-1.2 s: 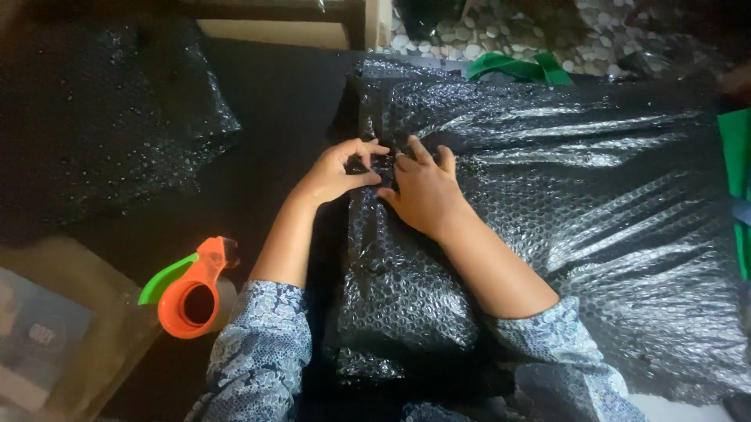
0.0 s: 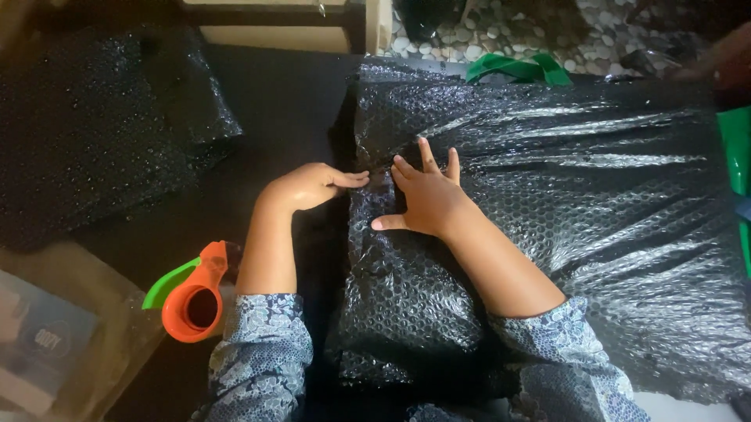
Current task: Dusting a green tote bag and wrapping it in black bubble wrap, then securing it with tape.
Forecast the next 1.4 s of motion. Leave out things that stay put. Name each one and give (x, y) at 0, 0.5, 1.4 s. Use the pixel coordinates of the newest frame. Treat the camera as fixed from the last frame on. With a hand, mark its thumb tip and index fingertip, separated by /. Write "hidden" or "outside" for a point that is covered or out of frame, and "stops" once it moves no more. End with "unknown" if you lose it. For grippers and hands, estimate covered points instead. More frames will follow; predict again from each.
left hand: (340, 188)/(367, 185) (359, 176)/(353, 155) (398, 211)/(378, 175)
right hand: (370, 222)/(395, 171) (370, 221)/(394, 169) (396, 226)/(403, 163)

